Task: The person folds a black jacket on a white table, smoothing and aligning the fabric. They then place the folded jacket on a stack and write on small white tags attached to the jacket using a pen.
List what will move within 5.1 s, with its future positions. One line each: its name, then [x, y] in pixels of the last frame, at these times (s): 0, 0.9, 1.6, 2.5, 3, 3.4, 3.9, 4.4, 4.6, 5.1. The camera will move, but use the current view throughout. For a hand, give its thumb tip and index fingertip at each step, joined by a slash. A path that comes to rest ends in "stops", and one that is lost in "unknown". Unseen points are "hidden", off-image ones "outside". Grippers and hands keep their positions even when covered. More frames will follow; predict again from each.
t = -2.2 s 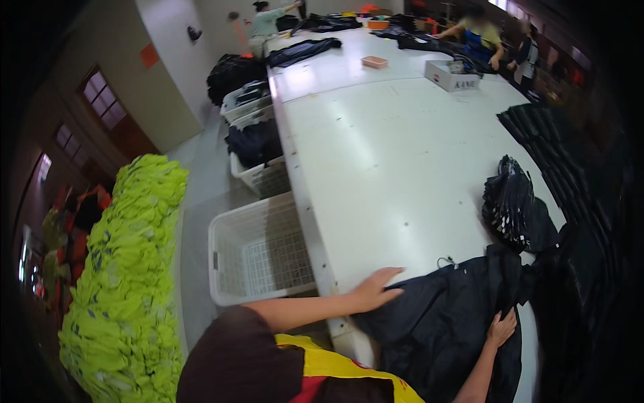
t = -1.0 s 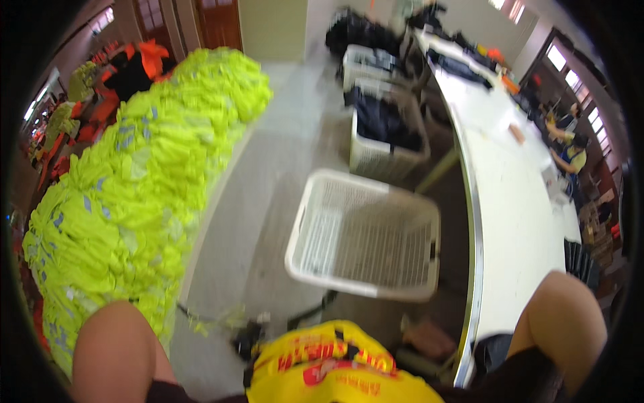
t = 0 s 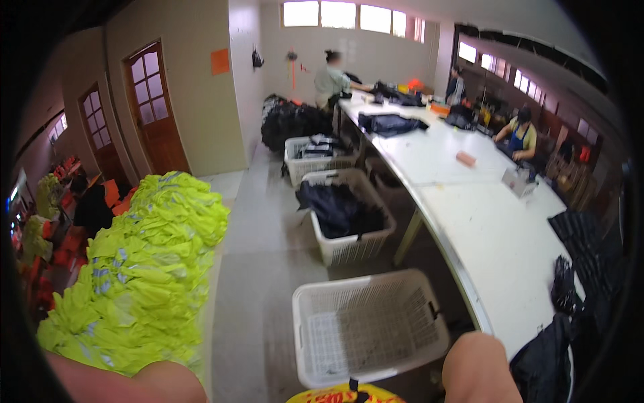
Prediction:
black jacket: [543, 365] [543, 365] [543, 365] hidden hidden [557, 386] [552, 365] [539, 373] hidden [561, 393]
left hand: outside outside/[405, 381] [498, 360]/[492, 355] [518, 347]/[521, 339] outside [565, 377]/[564, 375] [502, 343]/[504, 338] [611, 203]/[609, 191] unknown

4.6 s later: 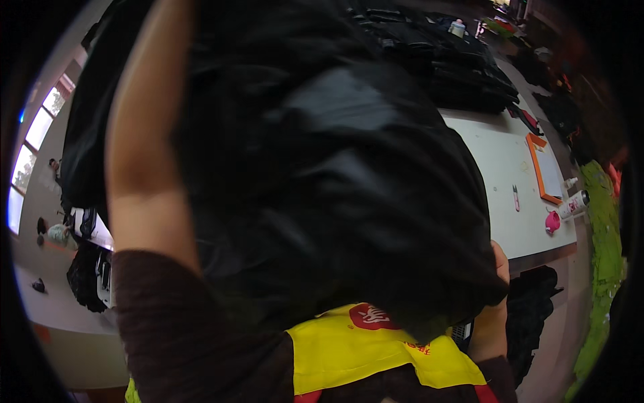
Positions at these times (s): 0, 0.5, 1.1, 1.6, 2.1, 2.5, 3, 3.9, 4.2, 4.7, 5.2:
black jacket: [322, 181] [370, 194] [359, 182] [355, 190] [375, 194] [375, 198] [370, 211] [337, 198] [349, 200] [346, 198] [355, 197]
left hand: outside [334, 227]/[322, 200] [286, 218]/[273, 193] [262, 258]/[255, 270] [231, 243]/[233, 247] [238, 251]/[258, 252] [241, 277]/[237, 259] [219, 235]/[223, 225] [222, 283]/[226, 274] [243, 214]/[246, 214] [243, 196]/[245, 194]
right hand: [483, 260]/[472, 246] [504, 254]/[504, 250] [475, 171]/[473, 180] [448, 200]/[447, 183] [500, 177]/[489, 179] [458, 253]/[454, 255] [481, 296]/[477, 287] [426, 250]/[446, 229] [433, 246]/[447, 230] [410, 223]/[413, 203] [442, 196]/[460, 181]

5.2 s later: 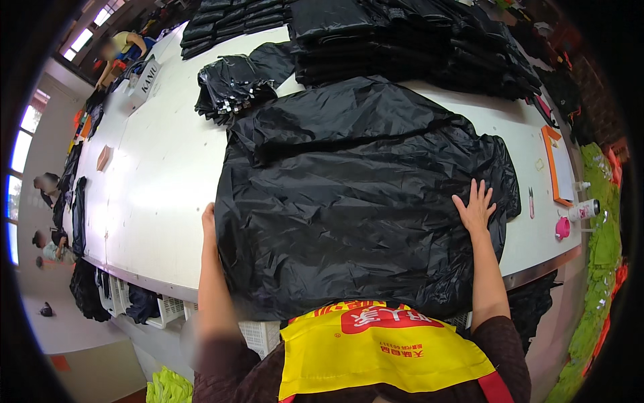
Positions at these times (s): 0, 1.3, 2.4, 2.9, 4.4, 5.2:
black jacket: [357, 201] [356, 197] [353, 206] [347, 202] [354, 228] [388, 206]
left hand: [227, 206]/[229, 202] [403, 283]/[412, 266] [303, 317]/[300, 287] [261, 239]/[247, 218] [351, 278]/[363, 279] [362, 313]/[362, 304]
right hand: [455, 198]/[475, 180] [485, 295]/[488, 294] [427, 278]/[434, 260] [401, 276]/[404, 252] [370, 286]/[369, 273] [373, 298]/[368, 287]

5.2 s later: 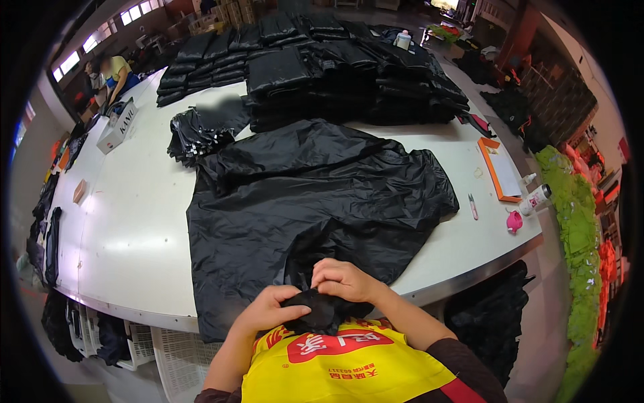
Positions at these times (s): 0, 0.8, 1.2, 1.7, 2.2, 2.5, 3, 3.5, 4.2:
black jacket: [317, 217] [310, 218] [304, 222] [308, 220] [313, 223] [291, 225] [295, 229] [298, 229] [314, 229]
left hand: [307, 312]/[307, 306] [305, 288]/[291, 289] [242, 253]/[240, 249] [226, 286]/[229, 267] [209, 285]/[217, 274] [165, 286]/[167, 283] [168, 283]/[152, 264] [193, 305]/[199, 308] [228, 342]/[223, 322]
right hand: [314, 297]/[310, 289] [322, 244]/[320, 239] [288, 282]/[280, 262] [292, 273]/[279, 250] [317, 282]/[320, 248] [365, 281]/[381, 244] [373, 293]/[358, 269] [386, 250]/[394, 227] [405, 275]/[392, 260]

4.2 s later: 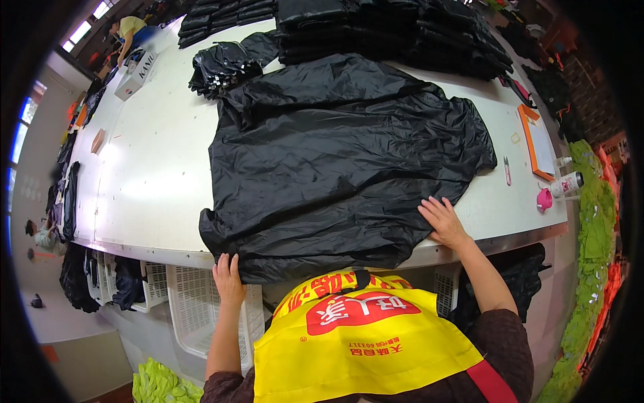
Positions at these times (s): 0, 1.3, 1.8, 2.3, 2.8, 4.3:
white HIMALAYA product card: hidden outside outside [263, 9] [265, 81] [506, 137]
left hand: [240, 279]/[236, 258] [254, 120]/[257, 133] outside/[254, 9] outside [173, 121]/[189, 116] [291, 201]/[285, 190]
right hand: [433, 228]/[421, 208] [294, 132]/[293, 128] [288, 142]/[280, 152] [286, 150]/[279, 155] [309, 102]/[288, 115] [523, 160]/[528, 164]

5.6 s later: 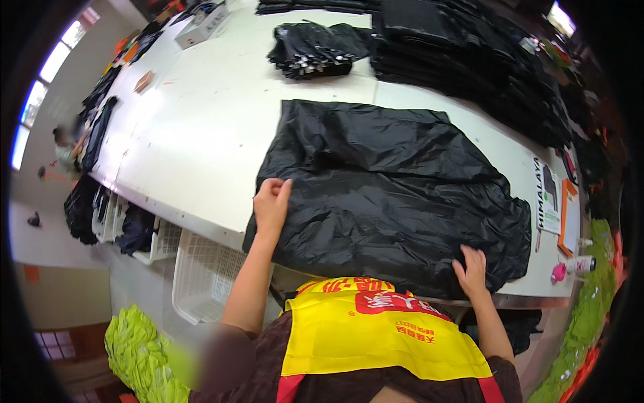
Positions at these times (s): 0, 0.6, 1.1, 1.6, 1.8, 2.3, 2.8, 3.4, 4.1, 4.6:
black jacket: [387, 196] [383, 200] [386, 209] [381, 206] [374, 204] [372, 204] [377, 209] [377, 206] [372, 209] [367, 200]
left hand: [289, 184]/[278, 182] [270, 124]/[273, 121] [271, 139]/[268, 136] [266, 151]/[274, 156] [274, 130]/[275, 141] [252, 125]/[257, 133] [279, 141]/[278, 135] [266, 111]/[269, 120] [285, 131]/[268, 116] [276, 110]/[275, 104]
right hand: [456, 262]/[464, 244] [481, 177]/[480, 161] [419, 154]/[426, 135] [412, 161]/[423, 139] [413, 160]/[424, 139] [413, 160]/[424, 138] [409, 159]/[422, 138] [441, 154]/[454, 140] [472, 160]/[483, 147] [482, 149]/[480, 136]

